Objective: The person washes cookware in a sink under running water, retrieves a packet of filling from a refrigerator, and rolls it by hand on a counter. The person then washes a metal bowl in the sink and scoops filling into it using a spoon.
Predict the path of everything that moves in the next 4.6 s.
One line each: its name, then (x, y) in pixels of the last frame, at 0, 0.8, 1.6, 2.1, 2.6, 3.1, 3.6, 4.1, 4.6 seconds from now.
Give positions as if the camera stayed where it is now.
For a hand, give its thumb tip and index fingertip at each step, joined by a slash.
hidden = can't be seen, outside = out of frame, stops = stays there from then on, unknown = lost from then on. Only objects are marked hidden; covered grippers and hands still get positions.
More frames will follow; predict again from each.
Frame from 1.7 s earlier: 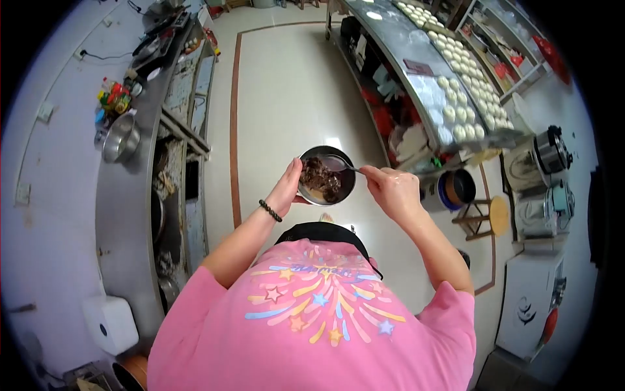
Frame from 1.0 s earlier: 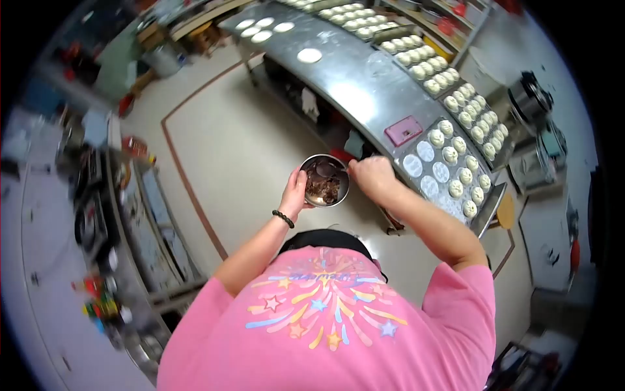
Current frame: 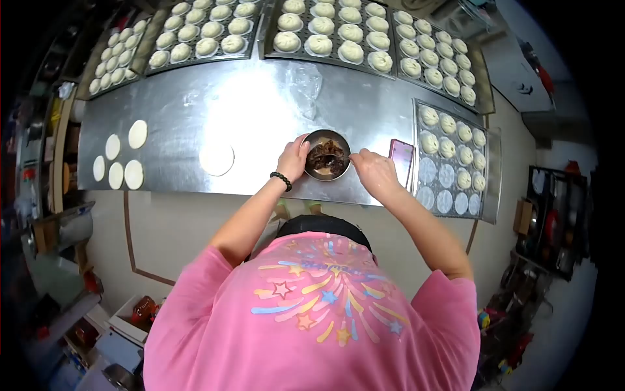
small steel bowl of dark filling: (325, 154) (327, 164) (333, 164) (328, 169) (330, 168) (330, 168) (331, 168) (333, 167) (334, 163)
metal spoon: (343, 157) (335, 158) (351, 182) (346, 182) (345, 179) (342, 175) (338, 172) (335, 182) (334, 166)
left hand: (307, 142)/(305, 134) (312, 148)/(321, 139) (321, 144)/(331, 137) (319, 147)/(327, 143) (318, 146)/(326, 142) stops
right hand: (360, 164)/(359, 161) (348, 161)/(353, 162) (361, 187)/(365, 190) (356, 189)/(349, 192) (356, 204)/(354, 188) (358, 197)/(350, 181) (348, 197)/(344, 178) (347, 195)/(341, 183) (340, 183)/(338, 171)

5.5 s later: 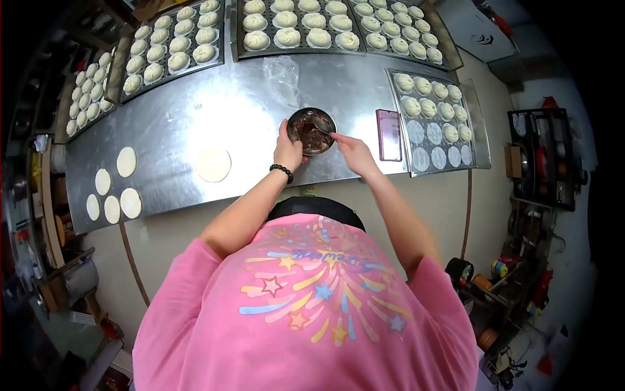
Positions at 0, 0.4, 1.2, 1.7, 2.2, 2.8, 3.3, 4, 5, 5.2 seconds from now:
small steel bowl of dark filling: (311, 132) (311, 131) (310, 128) (309, 131) (315, 137) (320, 135) (324, 134) stops
metal spoon: (327, 132) (312, 141) (319, 127) (321, 132) (332, 131) (336, 148) (340, 145) (336, 132) (331, 142) (336, 140)
left hand: (295, 143)/(285, 120) (293, 140)/(287, 115) (292, 137)/(287, 114) (287, 133)/(288, 117) (293, 132)/(298, 116) (300, 131)/(306, 117) (301, 127)/(305, 118) (308, 136)/(305, 116) (304, 126)/(312, 110) (306, 125)/(315, 109)
right hand: (341, 145)/(332, 137) (325, 151)/(317, 144) (332, 138)/(328, 132) (335, 139)/(327, 134) (348, 134)/(349, 136) (354, 148)/(343, 149) (359, 148)/(346, 148) (349, 148)/(341, 138) (352, 149)/(341, 146) (360, 143)/(345, 141)

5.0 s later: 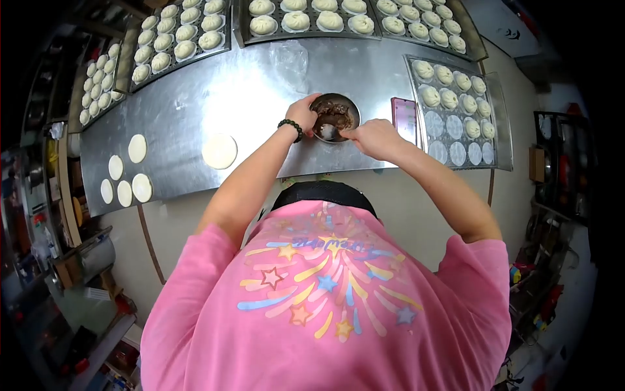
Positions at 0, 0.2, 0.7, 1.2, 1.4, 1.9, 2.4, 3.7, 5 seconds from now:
metal spoon: (337, 132) (343, 130) (350, 115) (348, 122) (339, 111) (350, 100) (350, 118) (338, 121) (355, 126)
right hand: (358, 141)/(348, 136) (368, 134)/(353, 131) (364, 126)/(355, 121) (361, 125)/(354, 122) (352, 120)/(344, 117) (369, 117)/(357, 105) (371, 137)/(360, 123) (364, 130)/(357, 127) (370, 130)/(363, 126)

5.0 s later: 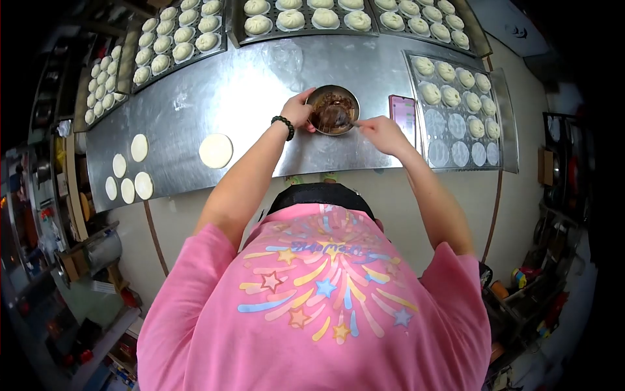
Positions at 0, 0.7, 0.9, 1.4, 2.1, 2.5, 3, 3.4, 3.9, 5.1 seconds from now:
left hand: (309, 109)/(314, 91) (314, 101)/(316, 90) (314, 101)/(316, 91) (312, 99)/(315, 91) (212, 171)/(216, 161) (196, 312)/(201, 304) (231, 323)/(233, 322) (180, 311)/(184, 311) (128, 364)/(118, 353) (142, 366)/(139, 363)
right hand: (363, 129)/(357, 125) (367, 140)/(360, 135) (360, 133)/(352, 119) (369, 132)/(357, 129) (383, 131)/(382, 108) (174, 209)/(196, 220) (159, 236)/(170, 235) (156, 206)/(158, 203) (127, 243)/(129, 239) (112, 320)/(113, 319)

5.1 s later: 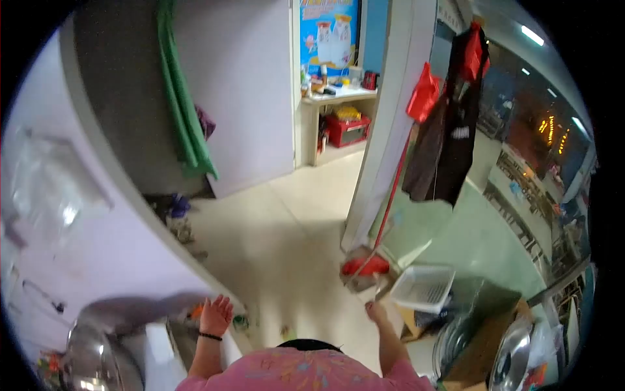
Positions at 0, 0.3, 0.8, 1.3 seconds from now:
left hand: (207, 297)/(222, 295) (254, 186)/(265, 188) (229, 188)/(231, 192) (275, 122)/(274, 125)
right hand: (367, 307)/(367, 308) (349, 272)/(352, 276) (319, 146)/(323, 154) (329, 95)/(331, 99)

